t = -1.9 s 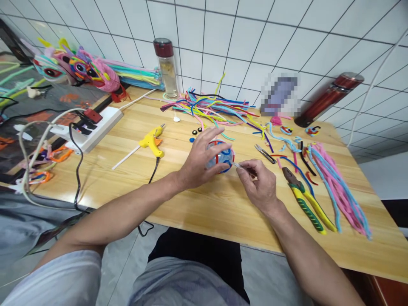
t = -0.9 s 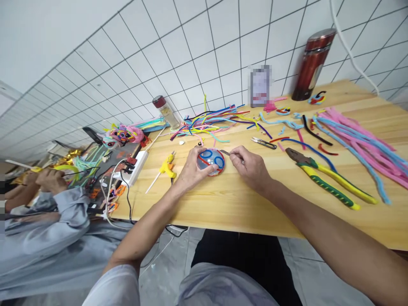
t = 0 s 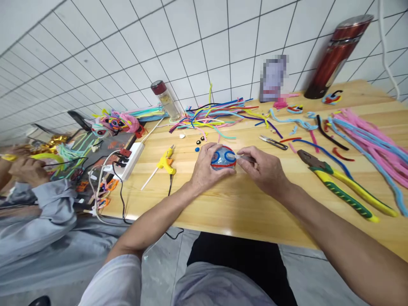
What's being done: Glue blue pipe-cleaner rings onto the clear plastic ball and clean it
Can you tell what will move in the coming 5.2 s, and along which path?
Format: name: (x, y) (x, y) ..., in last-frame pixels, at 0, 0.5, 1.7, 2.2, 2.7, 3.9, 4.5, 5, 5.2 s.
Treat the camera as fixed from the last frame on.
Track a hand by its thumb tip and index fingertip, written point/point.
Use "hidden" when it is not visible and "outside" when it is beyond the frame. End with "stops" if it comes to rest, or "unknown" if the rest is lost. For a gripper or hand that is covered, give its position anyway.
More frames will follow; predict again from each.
slim metal craft knife: (242, 157) (235, 166) stops
right hand: (238, 160)/(238, 156) (234, 168)/(233, 167) stops

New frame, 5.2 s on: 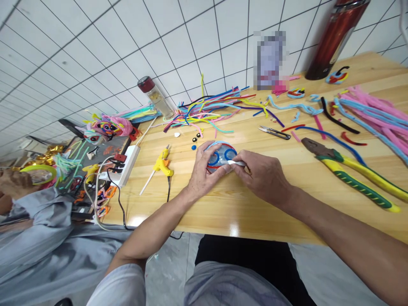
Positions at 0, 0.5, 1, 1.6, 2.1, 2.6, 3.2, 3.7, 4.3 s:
slim metal craft knife: (235, 162) (236, 162) (236, 163) (236, 161) (235, 160) (235, 162) (234, 153) stops
left hand: (229, 168)/(223, 146) (229, 168)/(222, 146) (229, 167)/(221, 146) (230, 167)/(220, 145) (230, 168)/(221, 146) (233, 170)/(221, 146) (219, 158)/(214, 145) (210, 155)/(214, 144) (218, 160)/(214, 143)
right hand: (235, 164)/(236, 165) (235, 164)/(236, 164) (233, 164)/(235, 165) (233, 164)/(236, 165) (234, 164)/(235, 163) (233, 164)/(235, 164) (239, 154)/(242, 163) (238, 155)/(240, 163) (237, 157)/(238, 162)

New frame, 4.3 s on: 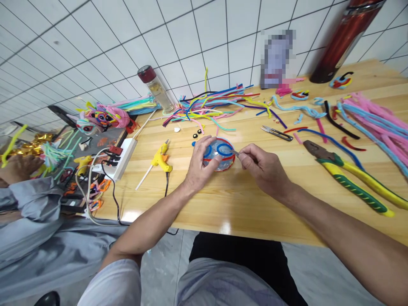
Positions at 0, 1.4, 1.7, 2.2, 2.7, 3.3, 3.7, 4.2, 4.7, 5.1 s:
slim metal craft knife: (237, 153) (236, 156) (236, 157) (234, 157) (235, 156) (236, 158) (236, 157) (234, 157) (237, 150) (252, 140)
left hand: (221, 158)/(217, 140) (226, 163)/(216, 140) (225, 162)/(216, 140) (228, 165)/(217, 140) (229, 165)/(219, 140) (229, 164)/(220, 140) (229, 164)/(219, 140) (228, 163)/(219, 139) (229, 163)/(219, 139) (232, 168)/(220, 139)
right hand: (240, 156)/(241, 161) (235, 158)/(233, 160) (235, 157)/(233, 160) (235, 158)/(233, 162) (234, 157)/(233, 162) (233, 158)/(233, 161) (235, 157)/(233, 160) (232, 157)/(232, 161) (239, 151)/(238, 155) (254, 143)/(254, 143)

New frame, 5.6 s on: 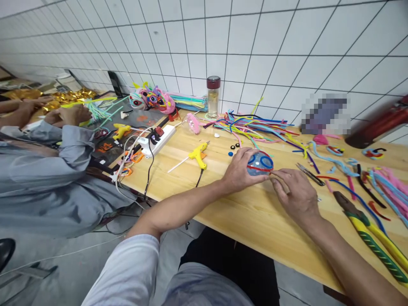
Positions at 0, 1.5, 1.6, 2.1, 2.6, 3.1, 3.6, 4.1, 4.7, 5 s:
clear plastic ball with blue and red pipe cleaners: (259, 165) (260, 166) (260, 165) (259, 165) (260, 166) (265, 168) (265, 168) (267, 168) (268, 170) (259, 169)
slim metal craft knife: (280, 178) (313, 192) stops
left hand: (270, 178)/(262, 151) (270, 178)/(262, 154) (269, 178)/(263, 155) (268, 179)/(263, 156) (272, 181)/(258, 152) (271, 179)/(262, 151) (258, 170)/(265, 158) (257, 169)/(266, 158) (258, 167)/(265, 159) (249, 151)/(254, 151)
right hand: (275, 180)/(270, 173) (269, 173)/(270, 178) (269, 173)/(269, 177) (267, 174)/(266, 178) (280, 172)/(283, 168) (270, 176)/(277, 158) (262, 177)/(277, 158) (263, 177)/(277, 159) (268, 174)/(277, 159) (259, 178)/(271, 160)

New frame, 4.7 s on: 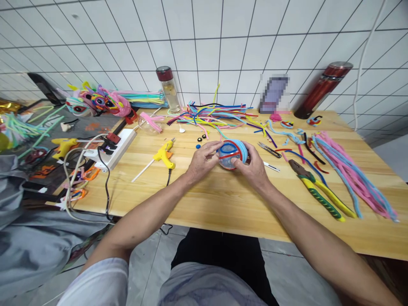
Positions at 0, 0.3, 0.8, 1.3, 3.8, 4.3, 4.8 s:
clear plastic ball with blue and red pipe cleaners: (232, 155) (224, 156) stops
clear plastic shell with pink pipe cleaners: (152, 122) (152, 122) (149, 122) (147, 102) hidden hidden (292, 113)
left hand: (220, 154)/(226, 145) (207, 140)/(213, 139) (155, 118)/(144, 106) (145, 96)/(150, 101) (268, 197)/(269, 187) (273, 201)/(272, 190) (229, 187)/(227, 187)
right hand: (231, 159)/(238, 142) (223, 164)/(232, 145) (232, 159)/(237, 141) (237, 156)/(241, 140) unknown

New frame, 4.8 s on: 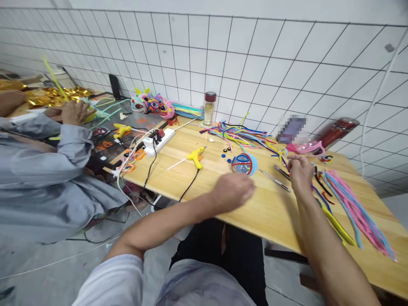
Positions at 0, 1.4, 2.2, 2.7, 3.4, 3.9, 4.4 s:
left hand: (254, 188)/(249, 189) (227, 136)/(231, 142) (225, 145)/(231, 149) (225, 144)/(232, 148) (228, 144)/(233, 150) stops
right hand: (292, 162)/(286, 158) (275, 171)/(270, 168) (276, 174)/(272, 171) (277, 169)/(274, 165) (271, 168)/(267, 165) (275, 172)/(273, 167) (273, 174)/(270, 172)

